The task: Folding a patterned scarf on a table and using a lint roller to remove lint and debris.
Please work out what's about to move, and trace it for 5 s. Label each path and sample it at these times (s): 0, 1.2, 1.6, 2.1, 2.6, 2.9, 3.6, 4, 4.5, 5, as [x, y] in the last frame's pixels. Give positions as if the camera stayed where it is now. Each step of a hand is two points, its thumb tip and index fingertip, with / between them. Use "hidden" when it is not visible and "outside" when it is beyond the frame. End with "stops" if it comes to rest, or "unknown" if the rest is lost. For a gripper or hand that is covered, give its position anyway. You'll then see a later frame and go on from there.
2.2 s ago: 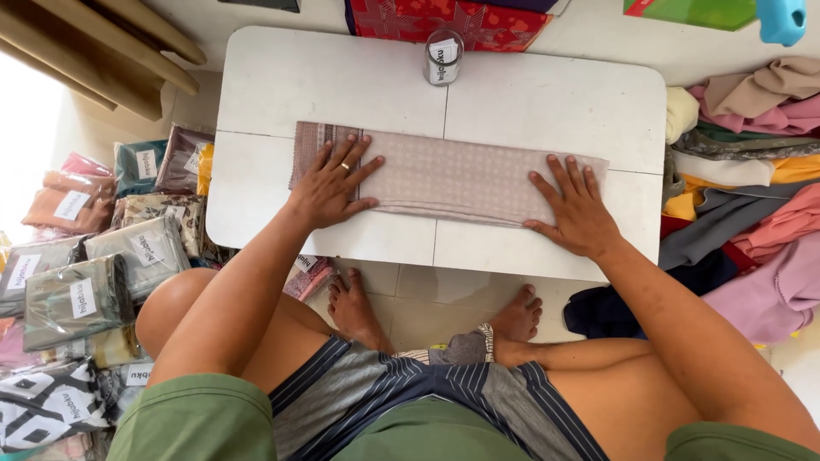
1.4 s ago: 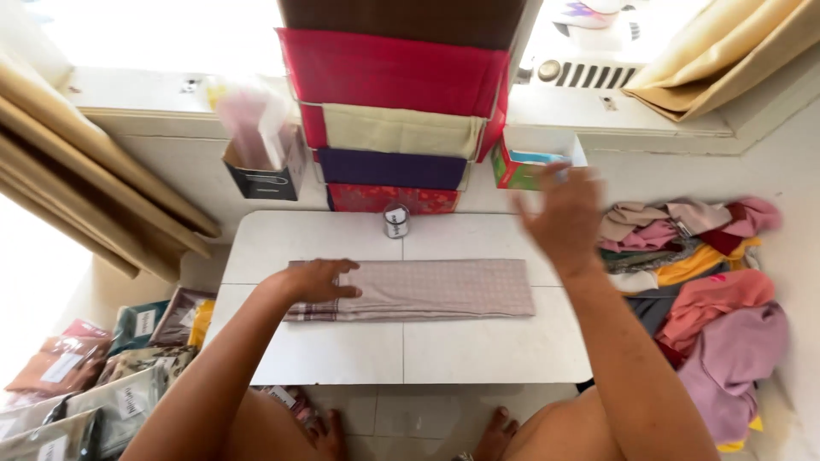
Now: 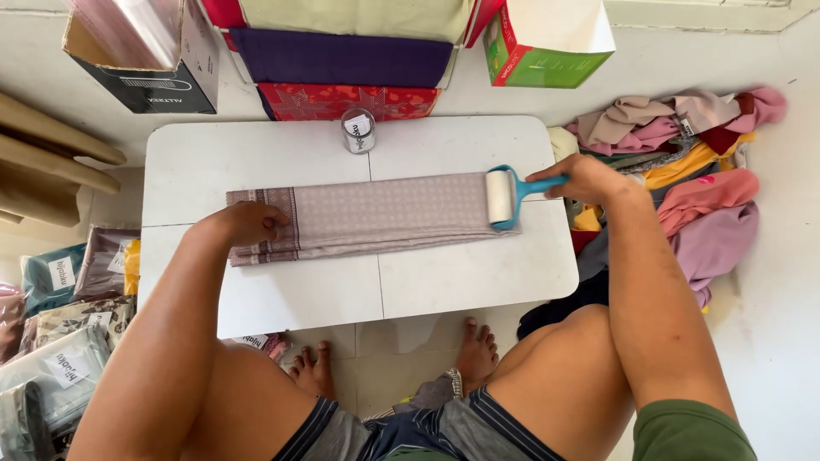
blue-handled lint roller: [514, 195] [499, 190] [506, 186] [445, 185] [371, 197] [310, 205] [255, 210] [252, 212] [315, 201] [263, 221]
left hand: [271, 237]/[282, 226] [258, 237]/[266, 229] [254, 239]/[259, 228] [257, 247]/[262, 238] [253, 244]/[258, 233] [250, 232]/[254, 217] [228, 218]/[232, 213] [228, 215]/[230, 203] [230, 208]/[232, 199] [231, 204]/[236, 195]
right hand: [542, 197]/[524, 180] [526, 192]/[509, 175] [534, 189]/[517, 173] [476, 178]/[456, 170] [400, 190]/[381, 185] [345, 201]/[327, 191] [292, 209]/[275, 197] [287, 209]/[270, 199] [346, 195]/[330, 188] [295, 216]/[280, 206]

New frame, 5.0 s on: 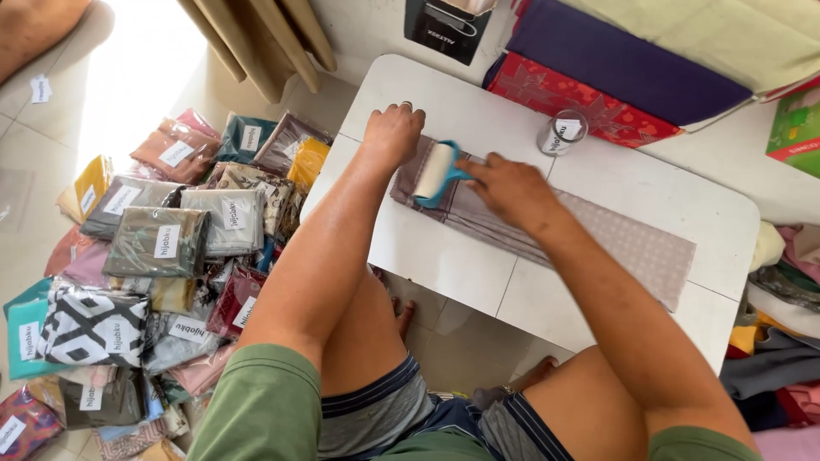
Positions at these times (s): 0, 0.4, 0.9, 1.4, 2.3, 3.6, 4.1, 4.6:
blue-handled lint roller: [447, 173] [438, 189] [489, 207] [654, 287] [683, 300] [535, 228] [457, 204] [437, 199]
left hand: [406, 135]/[413, 129] [409, 149]/[423, 147] [415, 196]/[421, 160] [395, 189]/[413, 157] [403, 200]/[416, 186] [421, 198]/[412, 184] [403, 197]/[389, 175] [390, 175]/[383, 162]
right hand: [473, 184]/[460, 165] [465, 203]/[450, 182] [518, 229]/[501, 202] [689, 309]/[672, 282] [716, 325]/[703, 296] [564, 242]/[545, 221] [488, 218]/[469, 200] [460, 211]/[443, 192]

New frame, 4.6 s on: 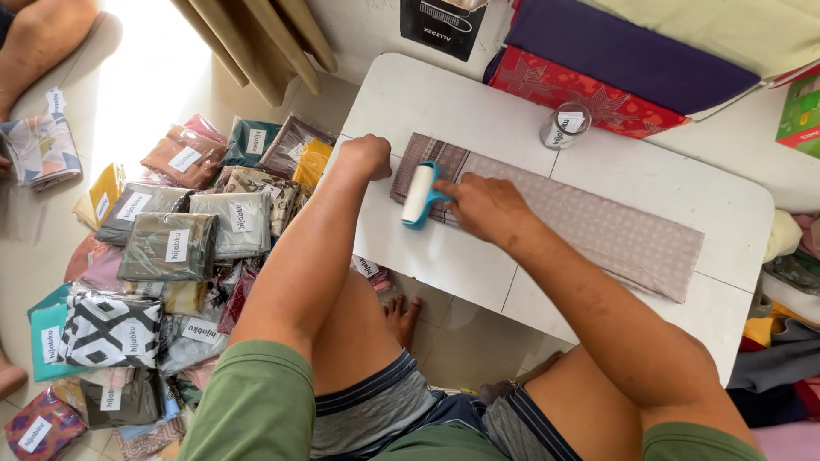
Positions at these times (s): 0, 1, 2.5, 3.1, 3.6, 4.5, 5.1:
blue-handled lint roller: [428, 195] [441, 172] [684, 260] [655, 233] [654, 246] [542, 228] [516, 221]
left hand: [384, 176]/[377, 163] [388, 151]/[400, 140] [396, 178]/[416, 150] [425, 207]/[432, 200] [423, 211]/[430, 202] [407, 207]/[414, 201] [397, 199]/[401, 194]
right hand: [450, 205]/[434, 188] [468, 179]/[452, 163] [731, 284]/[721, 259] [691, 259]/[698, 248] [694, 275]/[697, 275] [585, 248]/[566, 228] [550, 236]/[532, 217]

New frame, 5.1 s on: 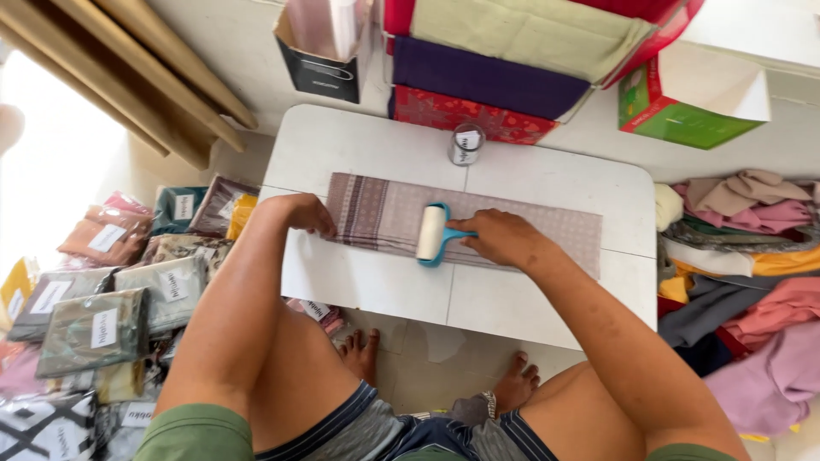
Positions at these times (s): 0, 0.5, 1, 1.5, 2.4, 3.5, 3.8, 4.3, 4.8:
mauve patterned scarf: [461, 227] [461, 227] [461, 227] [461, 227] [461, 227] [452, 232] [447, 236] [486, 171] [455, 228]
blue-handled lint roller: [442, 233] [382, 215] [340, 216] [353, 185] [611, 240] [721, 113] stops
left hand: [327, 234]/[332, 229] [327, 203]/[326, 196] [317, 189]/[322, 180] [320, 177]/[332, 164] [333, 191]/[327, 177] [349, 200]/[351, 190] [339, 213]/[345, 199] [336, 162]/[336, 154] [341, 240]/[333, 227]
right hand: [467, 240]/[449, 227] [402, 221]/[386, 209] [363, 218]/[348, 208] [381, 194]/[366, 180] [636, 252]/[621, 230] [545, 221]/[542, 191] [571, 246]/[569, 233] [620, 219]/[618, 205] [559, 278]/[560, 268]

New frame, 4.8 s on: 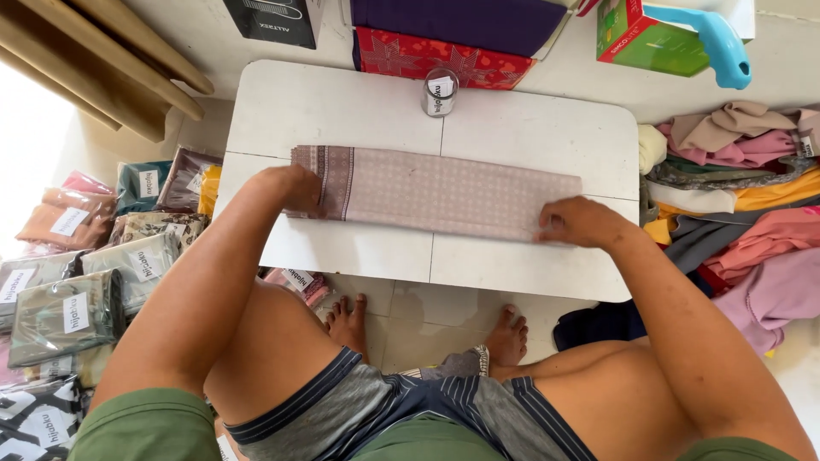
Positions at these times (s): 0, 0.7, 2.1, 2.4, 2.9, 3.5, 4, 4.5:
mauve patterned scarf: [436, 193] [422, 204] stops
blue-handled lint roller: [705, 28] [705, 28] [576, 204] [533, 197] [556, 199] [480, 181] [386, 177] [344, 178]
left hand: [321, 217]/[312, 204] [313, 215]/[319, 171] [326, 206]/[319, 188] [324, 203]/[315, 187] [324, 202]/[316, 185] [308, 204]/[308, 184] [301, 190]/[302, 178] [297, 165]/[298, 154]
right hand: [546, 237]/[546, 227] [535, 201]/[534, 179] [606, 212]/[589, 197] [567, 206]/[553, 188] [587, 210]/[573, 189] [507, 178]/[488, 168] [415, 177]/[396, 166] [362, 174]/[349, 168]

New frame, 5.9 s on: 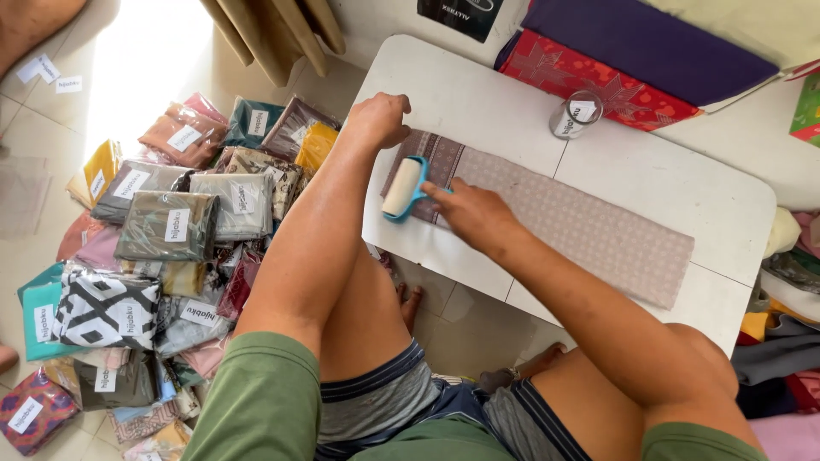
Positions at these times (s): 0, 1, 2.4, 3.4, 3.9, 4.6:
blue-handled lint roller: [413, 188] [683, 280] [624, 259] [587, 255] [419, 193] [425, 166]
left hand: [403, 131]/[403, 115] [402, 185]/[402, 182] [410, 177]/[397, 165] [416, 170]/[404, 159] [419, 150]/[412, 137] [405, 136]/[404, 130]
right hand: [441, 209]/[424, 187] [724, 312]/[702, 276] [661, 290]/[644, 262] [612, 268]/[593, 247] [442, 207]/[426, 189] [450, 182]/[437, 162]

